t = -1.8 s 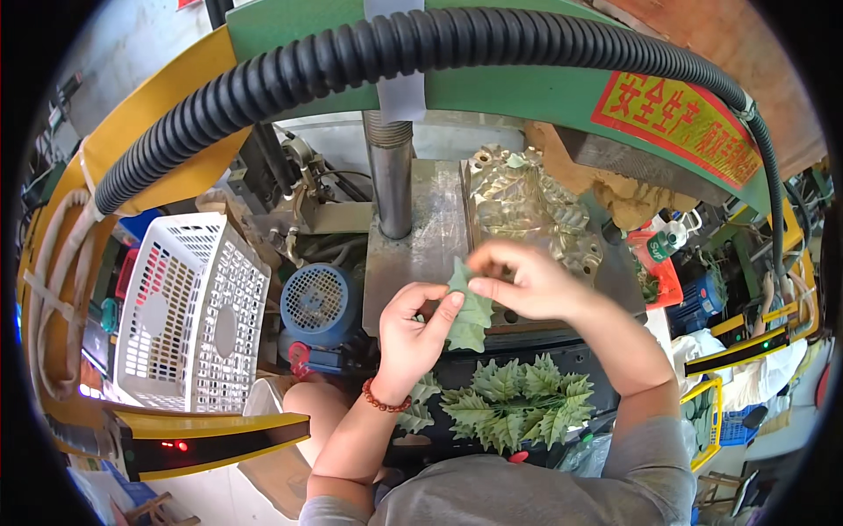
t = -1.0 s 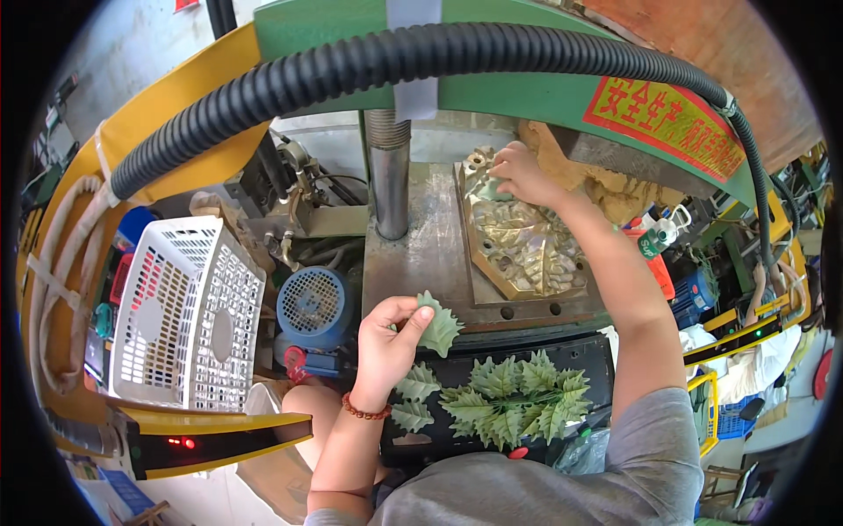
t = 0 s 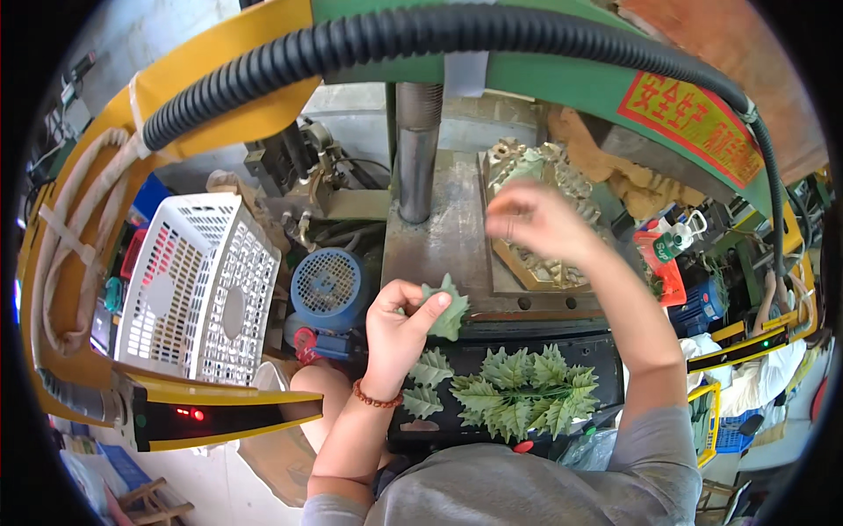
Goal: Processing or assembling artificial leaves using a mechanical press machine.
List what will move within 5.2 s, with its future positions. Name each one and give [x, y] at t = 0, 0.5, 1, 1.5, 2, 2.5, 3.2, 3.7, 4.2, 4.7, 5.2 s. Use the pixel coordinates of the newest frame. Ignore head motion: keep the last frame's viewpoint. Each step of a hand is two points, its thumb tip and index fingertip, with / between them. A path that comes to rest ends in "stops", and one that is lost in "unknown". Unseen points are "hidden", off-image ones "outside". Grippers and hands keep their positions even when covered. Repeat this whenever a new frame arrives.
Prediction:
small stack of green fabric leaves: [448, 310] [469, 309] [472, 316] [462, 323] [496, 294] [480, 308] [506, 343] [501, 315] [462, 308] [570, 246] [564, 257]
green fabric leaf: hidden [532, 224] [516, 219] [534, 220] stops
green fabric leaf: hidden hidden hidden [510, 335] [557, 180] [554, 180] [572, 185] stops
left hand: [444, 298]/[434, 298] [444, 296]/[440, 295] [459, 300]/[456, 298] [436, 282]/[436, 279] [461, 285]/[466, 289] [454, 291]/[452, 298] [497, 320]/[490, 318] [485, 299]/[480, 303] [437, 286]/[441, 294] [452, 304]/[454, 306] [560, 290]/[559, 272]
right hand: [492, 229]/[494, 221] [528, 215]/[529, 211] [524, 231]/[530, 219] [529, 323]/[531, 319] [576, 168]/[577, 158] [569, 170]/[570, 153] [516, 330]/[516, 324] [578, 223]/[580, 227] [591, 271]/[590, 268] [559, 294]/[556, 271] [578, 241]/[576, 228]

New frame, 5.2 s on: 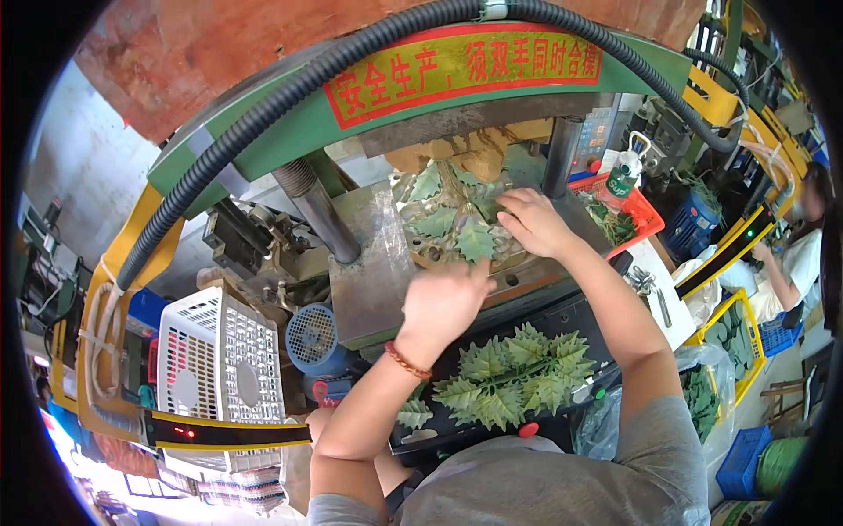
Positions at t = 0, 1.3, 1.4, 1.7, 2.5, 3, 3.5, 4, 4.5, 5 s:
artificial leaf sprig: hidden [489, 365] [490, 365] [505, 362] [506, 370] [522, 364] [515, 374] [508, 379] stops
small stack of green fabric leaves: hidden hidden hidden hidden hidden hidden hidden [484, 398] [471, 411] [393, 385]
left hand: [480, 273]/[473, 257] [439, 456]/[424, 466] [437, 458]/[421, 469] [442, 457]/[427, 467] [481, 383]/[481, 379] [491, 381]/[489, 375] [471, 405]/[466, 396] [482, 406]/[464, 384] [454, 388]/[452, 383] [381, 373]/[380, 374]
right hand: [502, 218]/[500, 206] [553, 375]/[562, 375] [559, 379]/[570, 377] [598, 396]/[614, 395] [541, 401]/[545, 388] [556, 379]/[561, 358] [546, 370]/[548, 350] [506, 401]/[507, 391] [474, 406]/[479, 401] [474, 412]/[471, 407]

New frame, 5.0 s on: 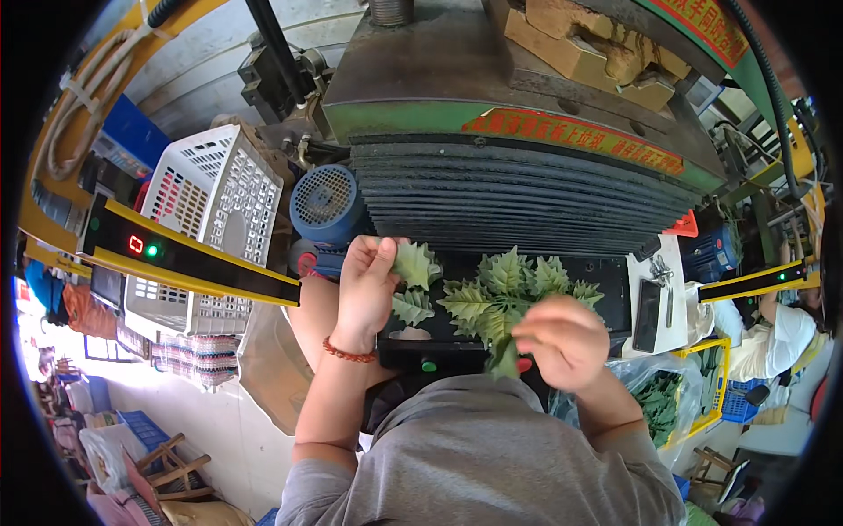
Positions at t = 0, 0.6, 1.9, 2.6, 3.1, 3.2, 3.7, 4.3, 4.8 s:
small stack of green fabric leaves: [414, 264] [464, 286] [480, 213] [467, 202] [485, 198] [479, 197] [457, 209] [489, 217] [455, 211]
green fabric leaf: hidden [511, 297] hidden hidden [520, 74] [513, 92] [510, 83] stops
left hand: [405, 246]/[402, 248] [453, 260]/[454, 248] [472, 191]/[469, 189] [457, 183]/[453, 182] [470, 171]/[466, 161] [460, 175]/[458, 164] [438, 192]/[435, 188] [452, 186]/[453, 181] [427, 194]/[428, 198]
right hand: [504, 318]/[506, 309] [528, 293]/[525, 285] [584, 59]/[567, 37] [618, 78]/[586, 57] [520, 74]/[519, 70] [510, 88]/[506, 81] [518, 86]/[520, 80] [498, 175]/[495, 172] [515, 110]/[514, 113]

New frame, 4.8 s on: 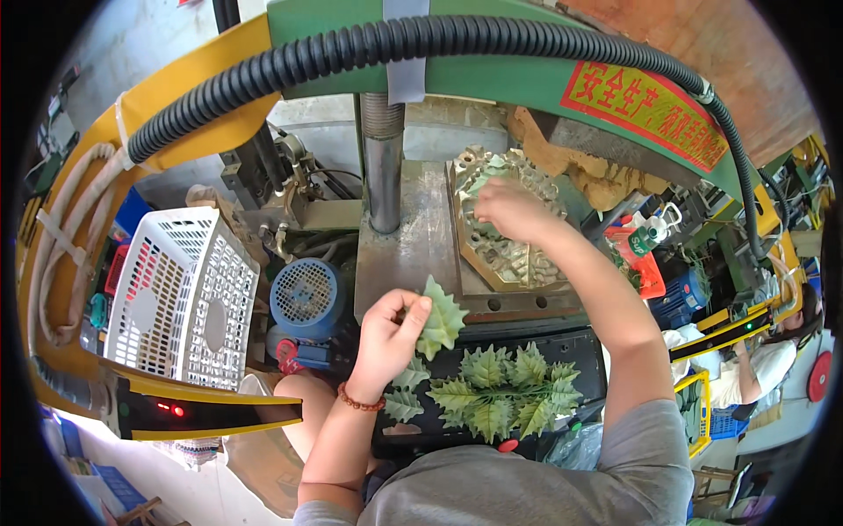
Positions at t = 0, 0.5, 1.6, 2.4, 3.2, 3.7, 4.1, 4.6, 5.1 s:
small stack of green fabric leaves: [439, 320] [473, 318] [448, 315] [466, 307] [534, 260] stops
green fabric leaf: hidden hidden [479, 306] [527, 188] stops
green fabric leaf: hidden hidden hidden [521, 221] [549, 230] stops
left hand: [415, 311]/[415, 315] [436, 306]/[441, 305] [452, 317]/[453, 311] [461, 294]/[453, 280] [494, 318]/[492, 302] [507, 299]/[516, 278] [520, 305]/[528, 291] [578, 214]/[572, 224] [516, 252]/[509, 255]
right hand: [491, 213]/[491, 216] [477, 287]/[469, 284] [492, 280]/[495, 270] [538, 219]/[545, 227] [542, 230]/[545, 226] [539, 203]/[535, 200] [533, 205]/[534, 210] [556, 228]/[548, 223] [548, 150]/[550, 139]

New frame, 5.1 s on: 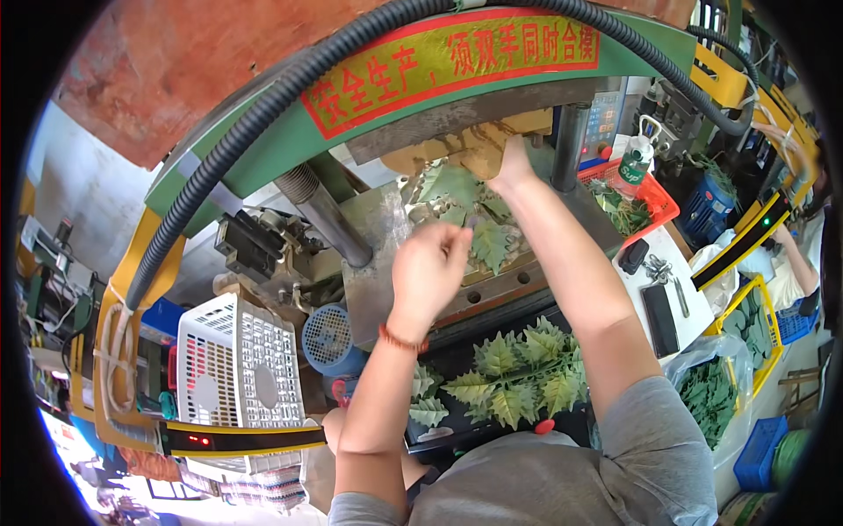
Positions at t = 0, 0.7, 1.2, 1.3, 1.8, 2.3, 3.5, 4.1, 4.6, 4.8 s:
small stack of green fabric leaves: hidden hidden hidden hidden hidden hidden hidden [485, 402] [440, 390] [475, 390]
left hand: [462, 244]/[458, 249] [447, 461]/[433, 467] [458, 455]/[444, 463] [459, 454]/[444, 461] [492, 378]/[486, 374] [497, 378]/[495, 373] [499, 391]/[493, 386] [477, 388]/[477, 388] [447, 380]/[438, 393] [483, 390]/[473, 399]
right hand: [458, 132]/[459, 120] [606, 387]/[622, 379] [609, 391]/[628, 386] [611, 389]/[628, 385] [552, 366]/[550, 360] [572, 357]/[568, 350] [555, 376]/[561, 357] [497, 415]/[502, 411] [508, 401]/[512, 399] [484, 381]/[483, 379]

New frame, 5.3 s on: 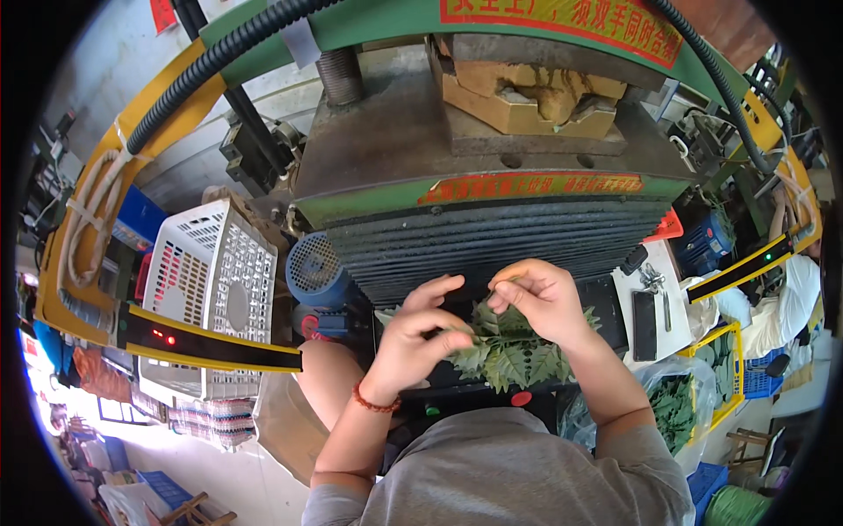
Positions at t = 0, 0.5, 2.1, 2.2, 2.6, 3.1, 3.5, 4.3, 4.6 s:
small stack of green fabric leaves: [464, 345] [462, 300] [398, 227] [402, 233] [415, 268] [435, 267] [423, 250] [418, 266] [452, 282]
green fabric leaf: hidden [525, 245] [459, 154] [464, 143] [473, 138] [460, 121] stops
green fabric leaf: hidden hidden hidden hidden hidden hidden [485, 165] [460, 199] hidden
left hand: [471, 334]/[460, 327] [469, 282]/[464, 276] [391, 235]/[395, 238] [387, 235]/[391, 238] [407, 257]/[413, 257] [415, 250]/[418, 257] [401, 245]/[408, 250] [409, 254]/[409, 256] [445, 263]/[445, 264]
right hand: [498, 298]/[497, 285] [540, 239]/[533, 228] [466, 155]/[463, 157] [472, 139]/[468, 141] [470, 140]/[474, 133] [445, 250]/[440, 244] [489, 157]/[483, 156] [455, 179]/[451, 180] [457, 251]/[450, 247]

